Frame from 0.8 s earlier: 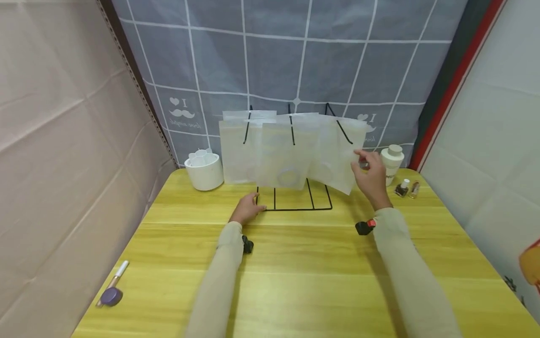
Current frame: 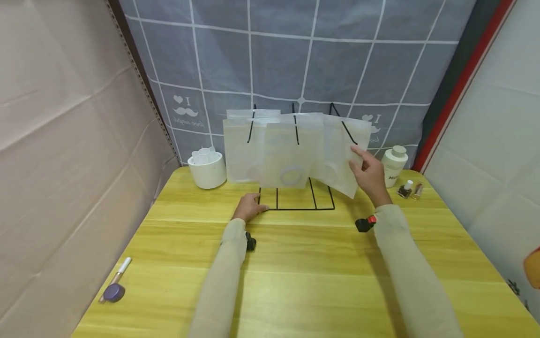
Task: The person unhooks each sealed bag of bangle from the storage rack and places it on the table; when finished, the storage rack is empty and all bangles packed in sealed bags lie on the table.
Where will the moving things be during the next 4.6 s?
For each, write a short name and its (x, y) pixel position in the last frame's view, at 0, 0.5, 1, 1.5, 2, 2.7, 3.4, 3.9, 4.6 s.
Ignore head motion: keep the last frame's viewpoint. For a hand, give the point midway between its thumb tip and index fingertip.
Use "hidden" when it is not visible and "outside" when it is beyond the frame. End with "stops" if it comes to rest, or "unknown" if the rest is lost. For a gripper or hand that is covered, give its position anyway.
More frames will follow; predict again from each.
sealed bag with pale pink bangle: (343, 156) (345, 162) (353, 175) (392, 195) (435, 251) (439, 250) (437, 255) stops
right hand: (352, 153) (359, 162) (371, 171) (421, 189) (453, 242) (455, 244) (423, 201) (356, 154) (350, 150)

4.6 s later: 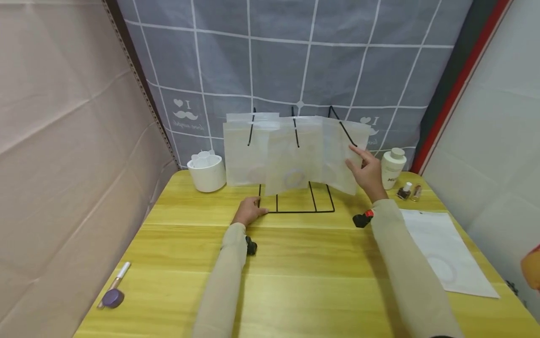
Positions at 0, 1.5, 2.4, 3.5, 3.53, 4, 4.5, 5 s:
sealed bag with rose pink bangle: (343, 155) (374, 197) (380, 247) (380, 248) (390, 231) stops
right hand: (349, 151) (392, 193) (394, 237) (392, 227) (390, 224) (324, 168) (309, 160) (309, 158)

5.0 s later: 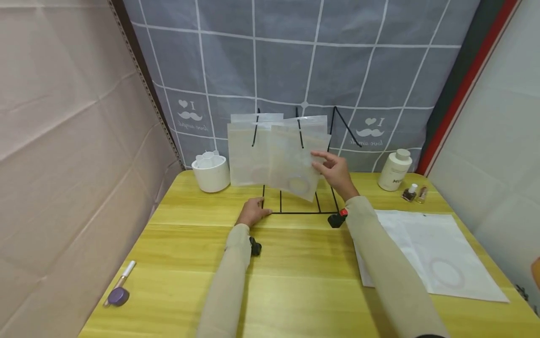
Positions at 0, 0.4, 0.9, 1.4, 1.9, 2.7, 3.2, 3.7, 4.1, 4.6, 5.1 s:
sealed bag with blue-grey bangle: (297, 162) (299, 166) (305, 173) (312, 181) (324, 227) (333, 254) stops
sealed bag with brown bangle: (310, 122) (310, 122) (310, 122) (310, 122) (310, 122) (310, 122) (310, 122) (310, 122) (310, 122) (298, 153) (299, 158)
right hand: (313, 158) (316, 159) (319, 166) (327, 175) (341, 208) (347, 242) (347, 242) (336, 197) (321, 157) (311, 147) (311, 150)

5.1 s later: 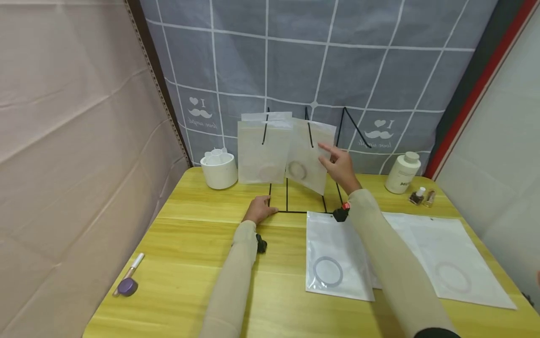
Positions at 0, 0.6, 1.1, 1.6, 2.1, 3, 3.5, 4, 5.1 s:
sealed bag with brown bangle: (309, 155) (312, 160) (319, 173) (306, 235) (284, 251) stops
left hand: (274, 203) (274, 203) (274, 203) (273, 203) (270, 200) (270, 200) (271, 200) (269, 198) (254, 146)
right hand: (319, 149) (325, 158) (333, 169) (320, 217) (298, 239) (350, 203) (342, 208) stops

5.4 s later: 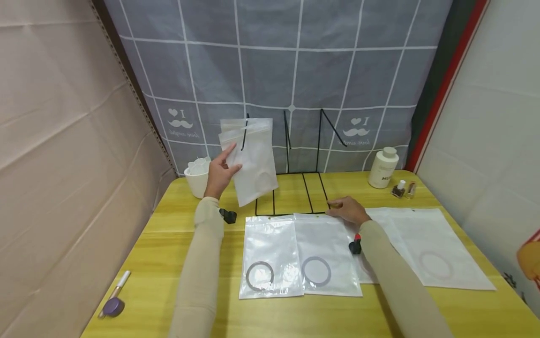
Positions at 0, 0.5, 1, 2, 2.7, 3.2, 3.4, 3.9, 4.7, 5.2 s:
sealed bag with peach bangle: (250, 165) (248, 171) (244, 180) (231, 212) (218, 258) (219, 258) (219, 260) stops
sealed bag with lavender bangle: (246, 124) (246, 124) (246, 124) (246, 124) (246, 124) (246, 124) (246, 124) (246, 124) (246, 124) (248, 149)
left hand: (237, 154) (235, 159) (229, 165) (211, 194) (208, 236) (211, 239) (212, 241) (213, 236) (229, 151) (235, 143)

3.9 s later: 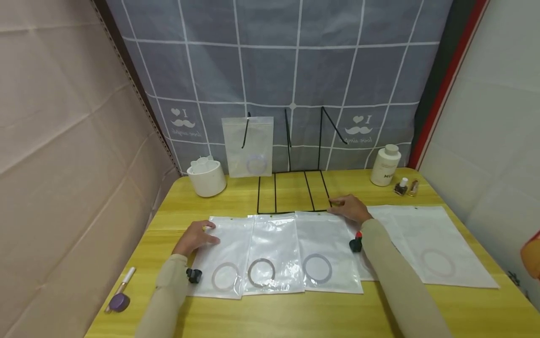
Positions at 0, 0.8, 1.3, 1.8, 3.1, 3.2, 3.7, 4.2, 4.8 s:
sealed bag with lavender bangle: (249, 147) (249, 147) (249, 148) (251, 152) (238, 186) (235, 189) (205, 228) (178, 255) (182, 254)
left hand: (215, 234) (230, 149) (236, 141) (236, 144) (219, 173) (217, 177) (184, 212) (167, 237) (169, 238)

